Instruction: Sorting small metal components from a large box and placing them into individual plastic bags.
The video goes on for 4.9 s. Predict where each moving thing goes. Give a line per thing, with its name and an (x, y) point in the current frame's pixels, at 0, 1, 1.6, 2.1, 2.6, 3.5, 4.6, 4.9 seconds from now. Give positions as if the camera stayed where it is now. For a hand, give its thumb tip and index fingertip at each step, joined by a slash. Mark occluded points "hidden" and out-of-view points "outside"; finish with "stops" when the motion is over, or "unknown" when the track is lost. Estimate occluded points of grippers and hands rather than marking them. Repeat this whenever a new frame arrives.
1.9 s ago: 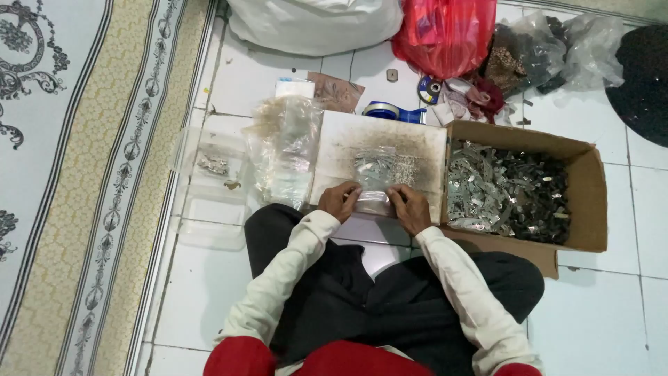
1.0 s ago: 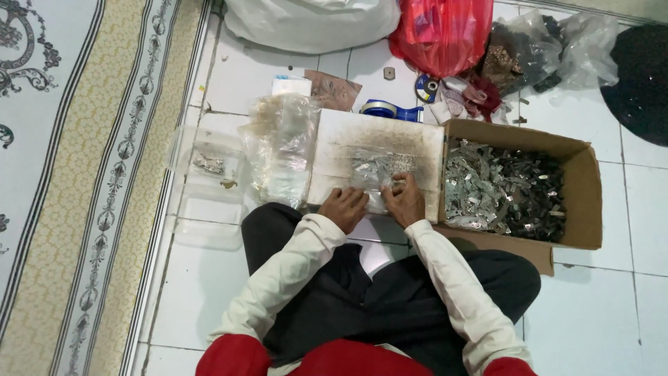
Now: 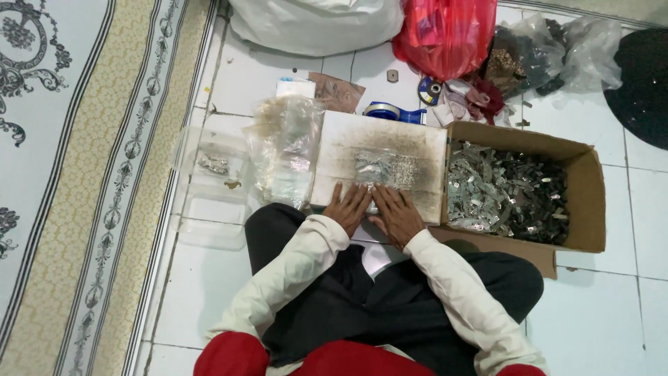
left hand: (366, 213)/(372, 194) (368, 214)/(372, 196) (368, 214)/(375, 195) (360, 208)/(363, 200) (358, 195)/(353, 195) (358, 200)/(360, 196) (360, 192)/(360, 187) (357, 186)/(361, 178)
right hand: (368, 219)/(371, 190) (362, 181)/(358, 158) (372, 194)/(378, 170) (388, 211)/(387, 207) (391, 198)/(392, 192) (387, 203)/(387, 200) (387, 195)/(389, 190) (388, 186)/(389, 184)

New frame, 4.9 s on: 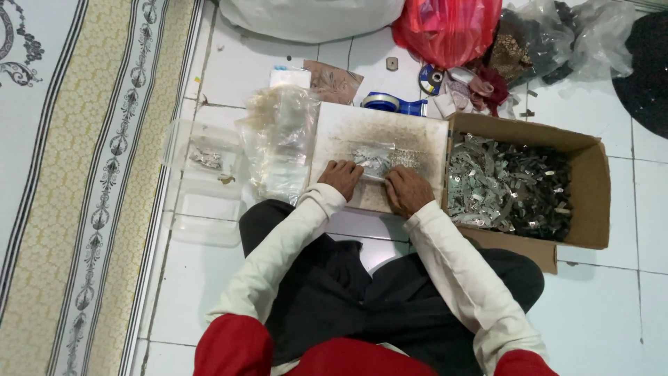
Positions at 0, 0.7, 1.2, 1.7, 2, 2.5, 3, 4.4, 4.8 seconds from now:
left hand: (354, 181)/(358, 173) (360, 163)/(367, 164) (374, 188)/(379, 171) stops
right hand: (385, 182)/(386, 179) (386, 172)/(391, 162) (386, 171)/(391, 165) (424, 102)/(418, 101) (419, 106)/(416, 106) (417, 102)/(421, 105) (427, 100)/(434, 107) (426, 114)/(435, 103) (428, 117)/(430, 110)

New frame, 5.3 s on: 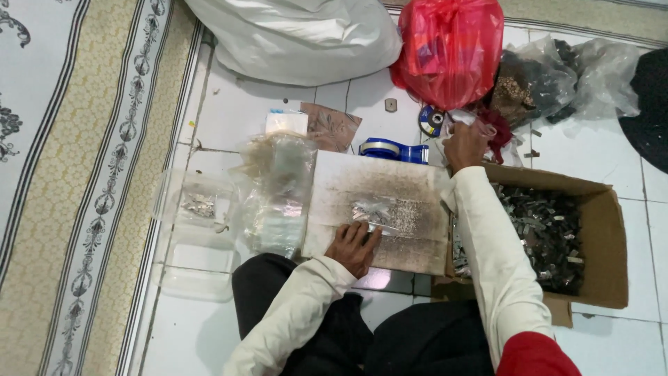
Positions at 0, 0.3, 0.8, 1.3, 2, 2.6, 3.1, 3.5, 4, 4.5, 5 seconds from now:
small clear plastic bag of metal parts: (372, 214) (373, 212) (362, 219) (362, 221) (361, 218) (360, 218) (362, 214) (367, 218) (373, 221) (367, 228) (239, 223)
strip of clear tape: (441, 143) (425, 166) (366, 213) (363, 210) (359, 209) (358, 210) hidden hidden hidden hidden hidden
left hand: (370, 245)/(381, 228) (371, 244)/(375, 230) (371, 251)/(377, 237) (374, 253)/(372, 246) (374, 253)/(366, 253) (372, 252)/(366, 248) (373, 253)/(371, 244) (369, 251)/(378, 234) (358, 239)/(343, 222) (355, 233)/(352, 224) (246, 223)/(242, 222)
right hand: (447, 140)/(452, 132) (420, 169)/(417, 161) (374, 227)/(366, 205) (380, 224)/(354, 188) (381, 214)/(349, 186) (374, 221)/(353, 185) (379, 218)/(360, 178) (386, 201)/(379, 178) (384, 223)/(391, 215) (370, 237)/(376, 225) (238, 230)/(243, 222)

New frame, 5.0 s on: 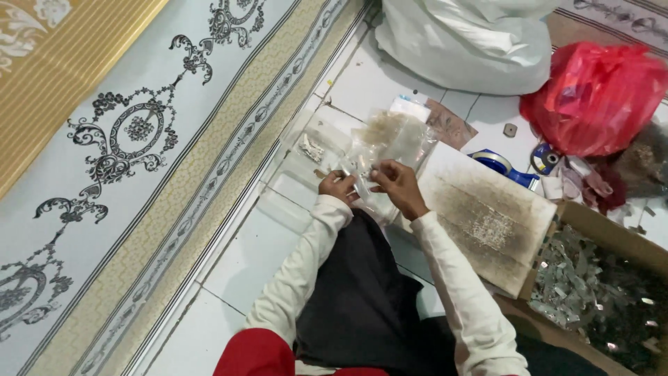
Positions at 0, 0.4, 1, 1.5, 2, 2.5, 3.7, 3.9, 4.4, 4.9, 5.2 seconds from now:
small clear plastic bag of metal parts: (360, 170) (327, 169) (323, 146) (322, 147) (313, 148) stops
left hand: (358, 176)/(352, 174) (327, 164)/(323, 169) (313, 142)/(309, 139) (306, 139)/(303, 137) (378, 178)/(377, 176) (454, 239)/(456, 238) (534, 278)/(530, 275) (530, 272)/(526, 272) (531, 272)/(527, 270) (544, 275)/(541, 272) (573, 272)/(569, 273)
right hand: (371, 171)/(374, 168) (331, 174)/(330, 163) (335, 135)/(333, 134) (337, 139)/(342, 130) (444, 234)/(444, 231) (562, 291)/(566, 286) (550, 303)/(549, 294) (551, 300)/(550, 292) (547, 302)/(547, 295) (555, 298)/(558, 295) (580, 285)/(584, 277)

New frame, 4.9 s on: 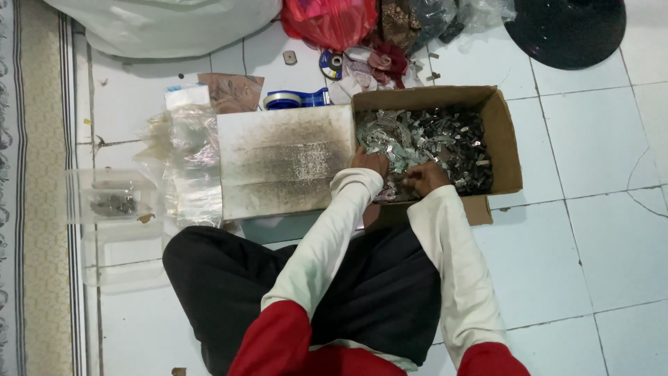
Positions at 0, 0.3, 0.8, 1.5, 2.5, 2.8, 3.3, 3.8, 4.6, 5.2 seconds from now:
flat curved metal piece: hidden hidden (280, 171) (252, 168) stops
flat curved metal piece: hidden (400, 163) (313, 177) (268, 168) stops
flat curved metal piece: hidden hidden hidden hidden (386, 157) (322, 149) (277, 160) (280, 167) stops
flat curved metal piece: hidden hidden hidden hidden (403, 164) (363, 150) (290, 160) (289, 162) stops
left hand: (384, 171)/(381, 170) (396, 156)/(395, 158) (285, 165)/(283, 160) (326, 163)/(325, 160) (389, 154)/(391, 152) (322, 147)/(323, 142) (278, 161)/(279, 157) (319, 160)/(319, 156) (381, 182)/(385, 185) (384, 188)/(377, 171)
right hand: (404, 183)/(405, 178) (403, 164)/(404, 154) (315, 172)/(317, 165) (372, 163)/(372, 158) (405, 168)/(406, 161) (362, 153)/(364, 145) (293, 164)/(295, 157) (352, 156)/(352, 151) (407, 190)/(405, 181) (405, 185)/(400, 179)

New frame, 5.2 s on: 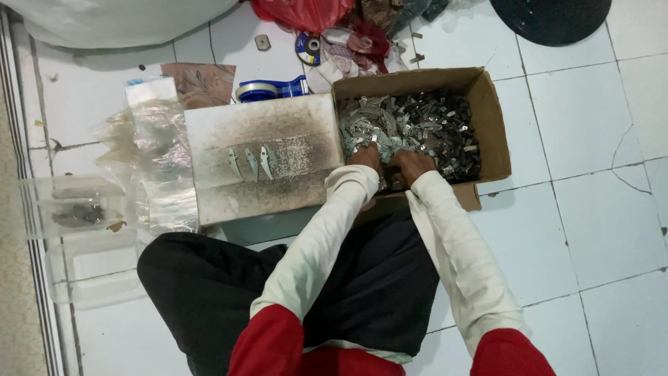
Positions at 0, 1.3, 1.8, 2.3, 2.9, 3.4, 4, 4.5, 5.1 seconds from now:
flat curved metal piece: hidden hidden hidden hidden hidden hidden (398, 154) (289, 144) (294, 148)
left hand: (376, 178)/(368, 160) (265, 158)/(264, 154) (355, 162)/(358, 160) (384, 176)/(388, 175) (391, 175)/(389, 179) (392, 180)/(392, 178) (401, 147)/(402, 156) (290, 145)/(290, 136) (292, 143)/(293, 141)
right hand: (397, 174)/(391, 168) (292, 169)/(292, 160) (402, 156)/(399, 154) (411, 168)/(412, 163) (413, 154)/(414, 152) (413, 151)/(415, 149) (427, 137)/(433, 134) (332, 147)/(332, 141) (334, 142)/(334, 138)

